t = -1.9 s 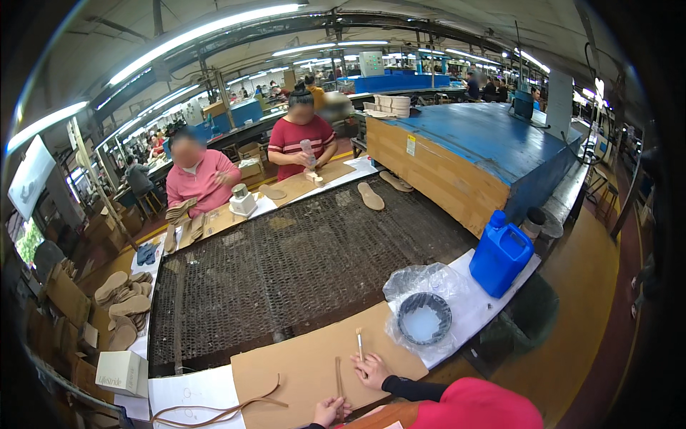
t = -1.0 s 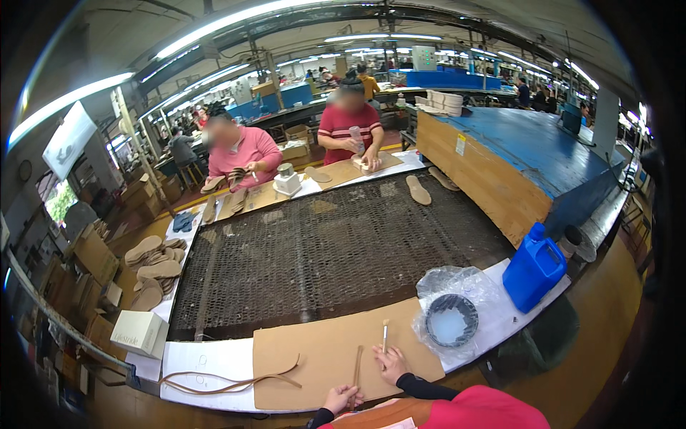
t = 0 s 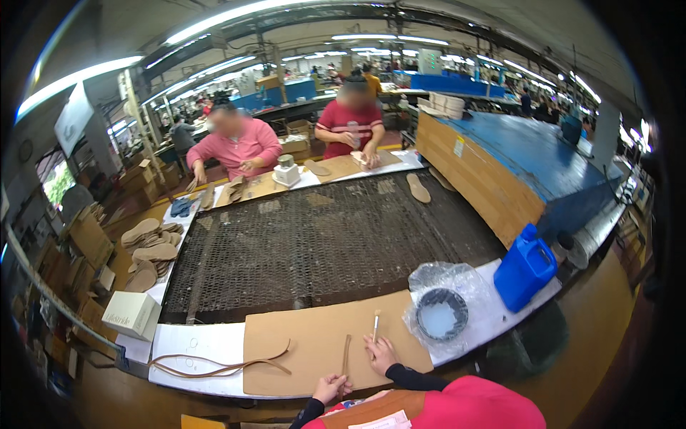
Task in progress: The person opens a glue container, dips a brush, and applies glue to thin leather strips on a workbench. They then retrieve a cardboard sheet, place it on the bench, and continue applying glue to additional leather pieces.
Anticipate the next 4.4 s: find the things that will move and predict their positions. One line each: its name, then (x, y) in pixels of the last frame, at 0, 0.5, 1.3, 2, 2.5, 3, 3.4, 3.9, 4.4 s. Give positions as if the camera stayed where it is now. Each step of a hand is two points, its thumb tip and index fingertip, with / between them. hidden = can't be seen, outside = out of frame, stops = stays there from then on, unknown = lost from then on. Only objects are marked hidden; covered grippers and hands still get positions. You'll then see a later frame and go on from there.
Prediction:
wooden-handled glue brush: (375, 334) (375, 333) (373, 327) (362, 328) (364, 329) (364, 330) (365, 329) (367, 328) (366, 322)
right hand: (372, 353)/(366, 341) (370, 354)/(366, 346) (364, 346)/(363, 338) (349, 348)/(352, 331) (350, 349)/(353, 334) (350, 350)/(353, 335) (350, 349)/(353, 336) (356, 346)/(356, 335) (363, 335)/(356, 327)

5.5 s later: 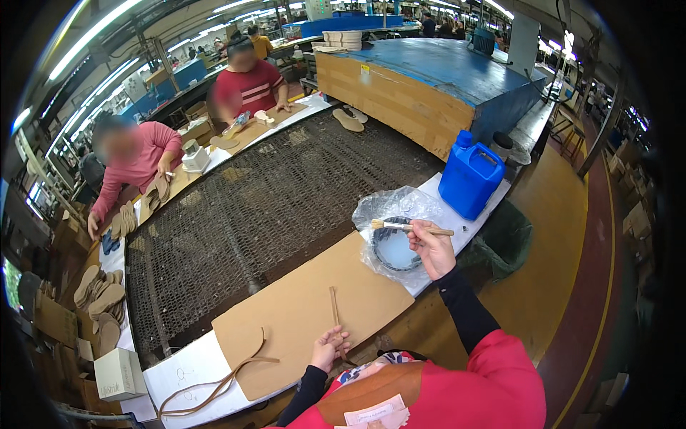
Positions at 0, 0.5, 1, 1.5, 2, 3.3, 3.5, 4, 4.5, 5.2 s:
wooden-handled glue brush: (412, 227) (436, 235) (412, 243) (412, 234) (413, 243) (404, 248) stops
right hand: (418, 227)/(414, 223) (428, 232)/(431, 234) (409, 247)/(414, 235) (406, 241)/(412, 224) (412, 243)/(418, 231) (402, 253)/(405, 242) (403, 249)/(407, 237) (399, 247)/(401, 233) (400, 243)/(401, 230) (401, 248)/(403, 236)

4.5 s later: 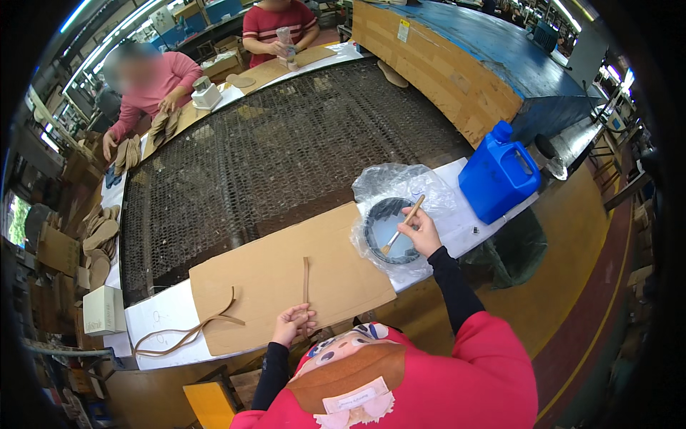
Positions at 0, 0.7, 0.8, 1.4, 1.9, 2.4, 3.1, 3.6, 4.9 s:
wooden-handled glue brush: (403, 224) (404, 230) (404, 228) (394, 229) (397, 230) (427, 190) (317, 273) (327, 272) (330, 273)
right hand: (399, 228)/(403, 214) (398, 233)/(404, 221) (398, 232)/(404, 220) (391, 231)/(392, 219) (396, 229)/(396, 217) (430, 187)/(427, 182) (312, 266)/(312, 267) (324, 267)/(323, 268) (330, 269)/(330, 270)

